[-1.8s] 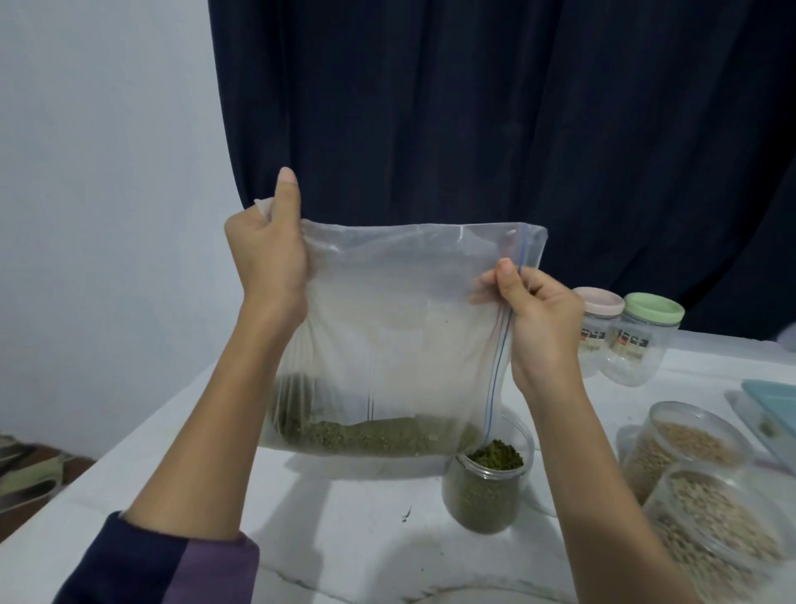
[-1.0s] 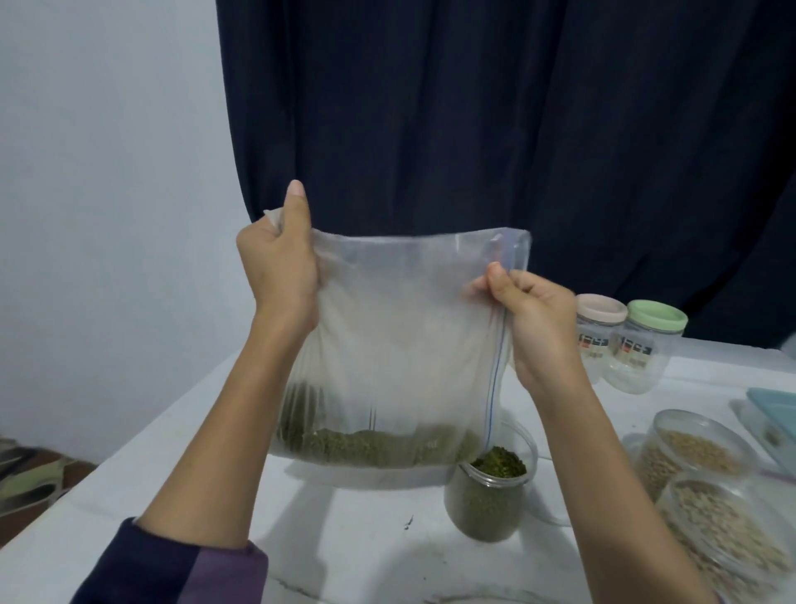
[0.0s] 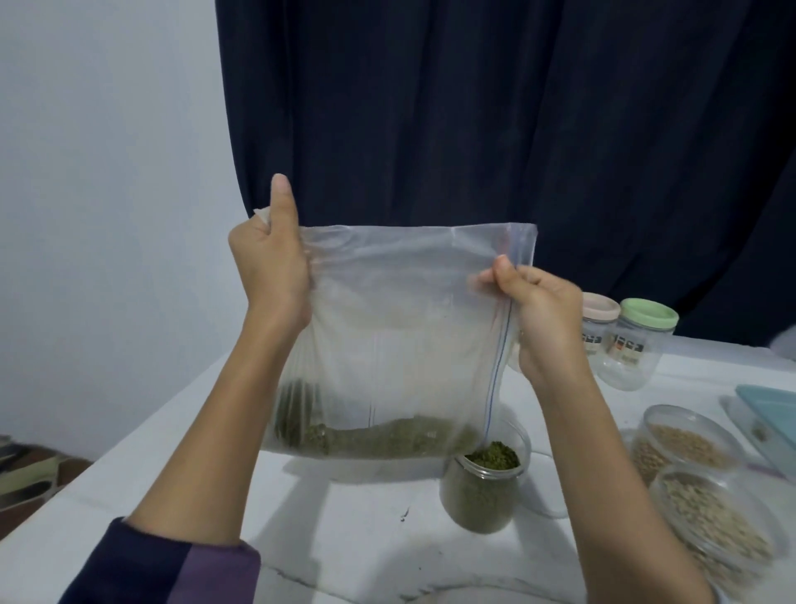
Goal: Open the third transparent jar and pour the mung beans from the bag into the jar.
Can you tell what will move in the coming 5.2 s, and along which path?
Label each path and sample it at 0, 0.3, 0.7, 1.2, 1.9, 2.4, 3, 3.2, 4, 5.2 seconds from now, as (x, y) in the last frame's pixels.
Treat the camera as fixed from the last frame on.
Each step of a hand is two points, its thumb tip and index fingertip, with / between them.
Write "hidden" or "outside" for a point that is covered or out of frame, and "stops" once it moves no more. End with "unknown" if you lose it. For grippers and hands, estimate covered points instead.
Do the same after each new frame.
left hand: (282, 173)/(271, 240) (285, 177)/(274, 244) (283, 182)/(272, 245) (284, 184)/(273, 247) (293, 177)/(280, 239) (288, 178)/(274, 240) (283, 162)/(270, 227) (278, 162)/(266, 227) (280, 158)/(266, 223) (291, 155)/(276, 223)
right hand: (488, 261)/(474, 277) (484, 264)/(470, 282) (483, 265)/(469, 280) (485, 263)/(470, 279) (489, 251)/(474, 267) (493, 253)/(479, 270) (496, 249)/(479, 265) (489, 253)/(472, 271) (473, 260)/(459, 279) (486, 263)/(469, 278)

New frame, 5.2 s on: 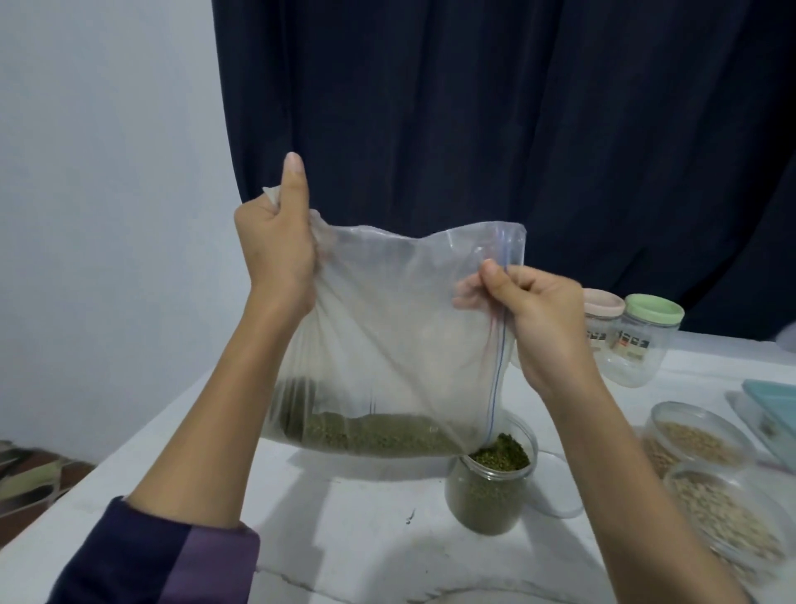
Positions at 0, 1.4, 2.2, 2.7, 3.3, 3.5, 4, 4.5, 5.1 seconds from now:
zip bag of mung beans: (396, 342) (404, 344) (396, 346) (393, 342) (405, 329) (400, 335) (405, 330) (409, 333) (416, 336)
left hand: (290, 153)/(276, 223) (302, 157)/(287, 226) (298, 155)/(286, 225) (300, 147)/(288, 222) (301, 147)/(288, 219) (297, 150)/(284, 222) (299, 143)/(285, 217) (308, 141)/(286, 212) (325, 145)/(299, 212)
right hand: (491, 260)/(474, 277) (496, 266)/(480, 284) (482, 266)/(469, 282) (471, 262)/(461, 284) (495, 247)/(483, 263) (483, 258)/(472, 275) (497, 254)/(486, 269) (511, 254)/(498, 271) (516, 257)/(505, 278)

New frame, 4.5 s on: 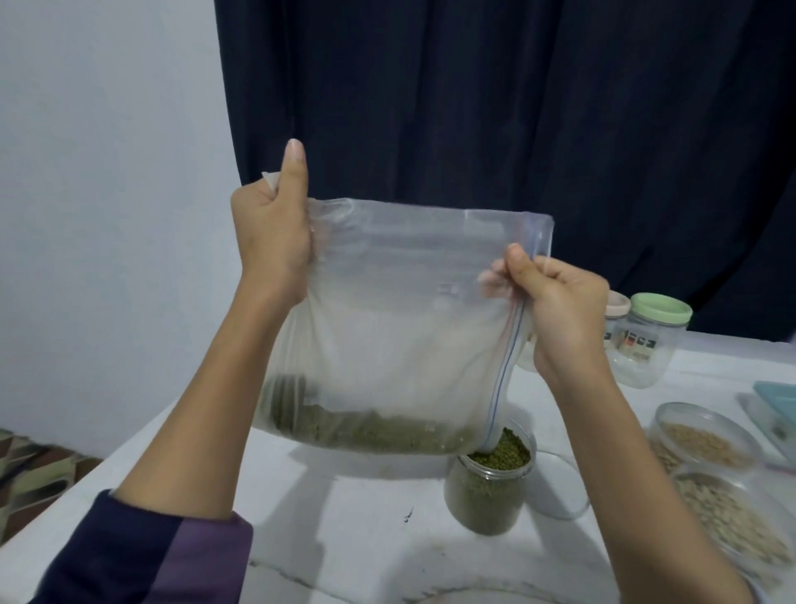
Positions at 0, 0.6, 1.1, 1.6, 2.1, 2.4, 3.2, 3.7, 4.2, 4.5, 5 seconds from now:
left hand: (298, 139)/(276, 209) (315, 142)/(288, 208) (312, 132)/(285, 200) (303, 131)/(282, 201) (296, 128)/(281, 206) (292, 130)/(271, 202) (294, 130)/(271, 201) (293, 131)/(272, 198) (303, 126)/(281, 195) (314, 117)/(288, 183) (318, 112)/(294, 177)
right hand: (504, 250)/(491, 267) (510, 253)/(498, 274) (501, 252)/(489, 271) (491, 251)/(479, 269) (480, 250)/(468, 268) (483, 248)/(471, 267) (497, 242)/(483, 261) (499, 241)/(485, 260) (499, 243)/(484, 261) (499, 245)/(486, 262) (508, 240)/(495, 257)

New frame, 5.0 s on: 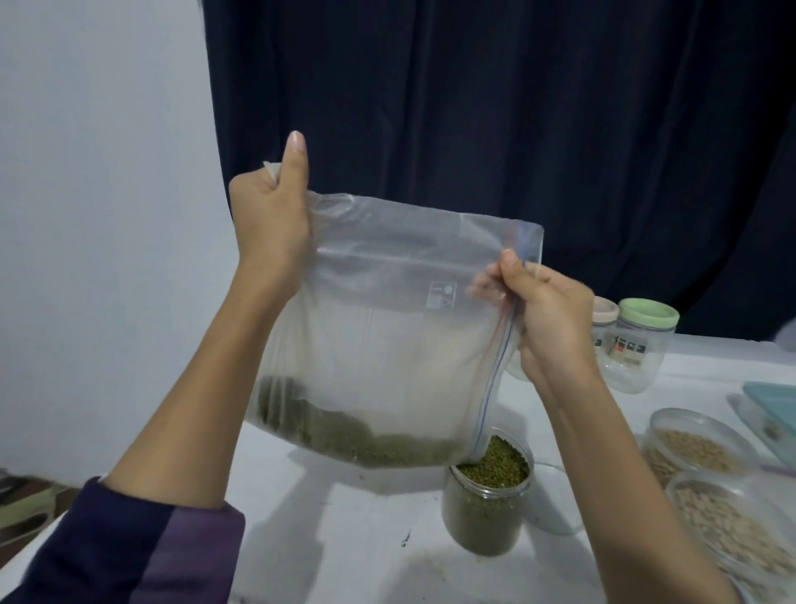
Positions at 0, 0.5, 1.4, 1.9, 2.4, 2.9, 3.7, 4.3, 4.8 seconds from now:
zip bag of mung beans: (394, 334) (399, 330) (405, 332) (415, 334) (414, 331) (410, 337) (415, 334) (407, 326) (353, 338)
left hand: (299, 131)/(275, 197) (310, 130)/(284, 195) (330, 128)/(298, 191) (339, 136)/(308, 198) (340, 121)/(311, 186) (338, 125)/(308, 191) (342, 117)/(315, 184) (325, 119)/(300, 188) (219, 211)/(202, 265)
right hand: (496, 254)/(484, 272) (503, 253)/(493, 270) (509, 254)/(498, 271) (522, 250)/(511, 265) (519, 256)/(507, 272) (516, 255)/(507, 273) (524, 253)/(513, 271) (515, 242)/(504, 260) (419, 247)/(411, 273)

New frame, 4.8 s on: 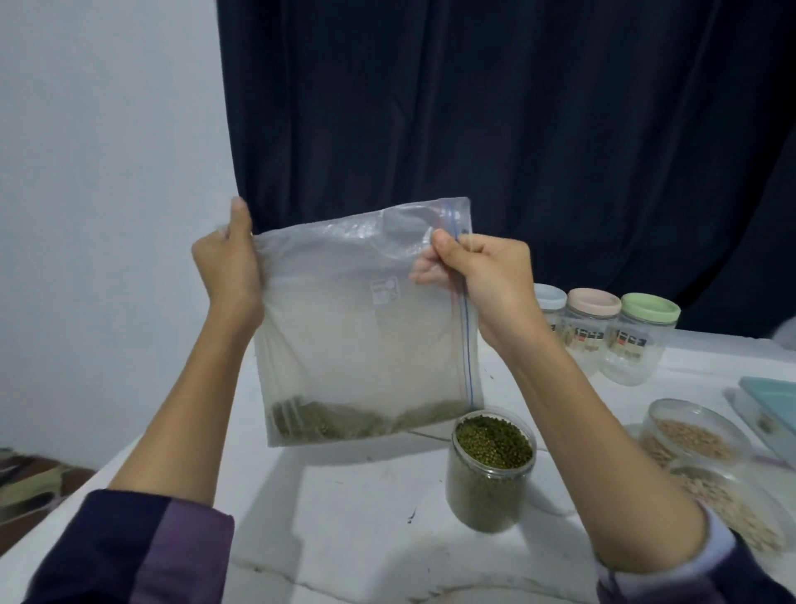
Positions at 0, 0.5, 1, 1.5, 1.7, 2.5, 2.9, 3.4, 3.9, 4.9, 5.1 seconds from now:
zip bag of mung beans: (366, 324) (356, 370) (361, 374) (339, 344) (338, 379) (320, 392) stops
clear round jar lid: (552, 482) (552, 482) (552, 482) (552, 482) (552, 482) (552, 482) (557, 488) (538, 404) (492, 431) (492, 437) (492, 438)
left hand: (241, 197)/(225, 248) (246, 256)/(252, 291) (371, 232)/(372, 255) (246, 222)/(259, 247) (227, 299)/(234, 312) (461, 311)/(471, 305) (481, 395)/(497, 415) (459, 395)/(491, 419) (478, 400)/(478, 419) (442, 403)/(477, 418) (440, 405)/(476, 417)
right hand: (434, 235)/(427, 260) (359, 268)/(361, 296) (370, 309)/(376, 311) (402, 319)/(411, 317) (368, 338)/(380, 335) (503, 324)/(496, 331) (529, 498)/(535, 454) (540, 387)/(557, 400) (512, 424)/(504, 422) (492, 456)/(508, 405) (468, 472)/(505, 406)

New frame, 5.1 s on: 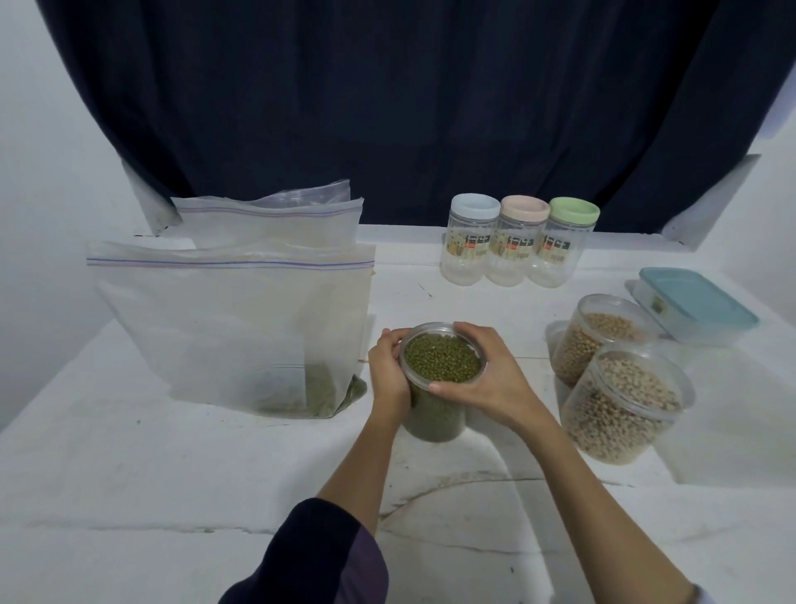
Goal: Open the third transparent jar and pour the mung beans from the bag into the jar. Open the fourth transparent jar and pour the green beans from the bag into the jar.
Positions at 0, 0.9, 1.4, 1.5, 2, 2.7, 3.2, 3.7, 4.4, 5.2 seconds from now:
wide transparent jar for mung beans: (438, 386) (499, 372) (545, 357) stops
clear round jar lid: (442, 355) (507, 340) (551, 326) stops
transparent jar with green lid: (562, 242) (562, 242) (562, 242) (562, 242) (567, 240) (562, 265) (440, 317) (411, 359) (413, 369) (406, 369)
left hand: (385, 330)/(423, 337) (460, 332)/(481, 337) (512, 324)/(522, 330) (515, 322)/(524, 326) (479, 278)/(484, 272) (471, 283)/(471, 276) (476, 326)/(411, 276) (449, 376)/(395, 324) (449, 390)/(389, 331) (445, 393)/(389, 330)
right hand: (422, 391)/(451, 322) (492, 367)/(485, 326) (527, 339)/(534, 317) (530, 335)/(543, 328) (558, 238)/(582, 205) (559, 246)/(598, 235) (418, 295)/(464, 271) (381, 342)/(411, 280) (455, 322)/(438, 306) (387, 396)/(395, 293)

